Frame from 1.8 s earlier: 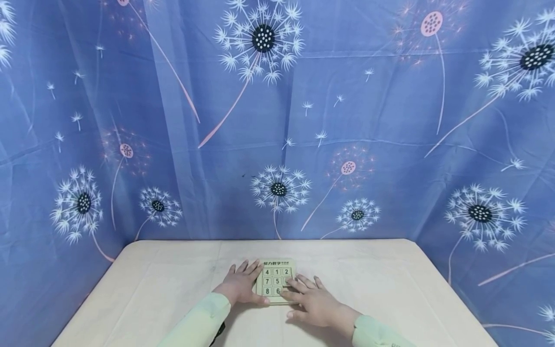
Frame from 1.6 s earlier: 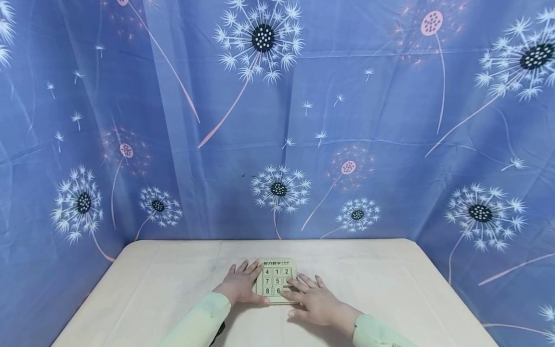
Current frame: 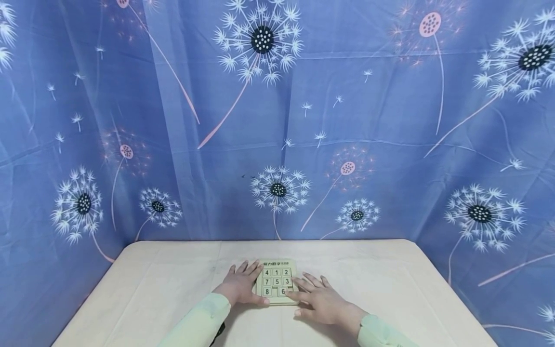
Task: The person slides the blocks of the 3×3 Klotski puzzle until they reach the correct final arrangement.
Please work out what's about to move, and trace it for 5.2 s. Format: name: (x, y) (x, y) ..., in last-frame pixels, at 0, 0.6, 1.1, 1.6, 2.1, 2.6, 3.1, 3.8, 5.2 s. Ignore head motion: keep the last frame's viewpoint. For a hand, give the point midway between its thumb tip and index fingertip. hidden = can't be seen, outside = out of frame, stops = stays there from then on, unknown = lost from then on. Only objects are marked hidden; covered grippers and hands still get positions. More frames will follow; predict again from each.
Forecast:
right hand: (292, 304) (295, 303) (297, 302) (288, 294) (279, 299) (276, 301) (279, 302) (281, 302) unknown

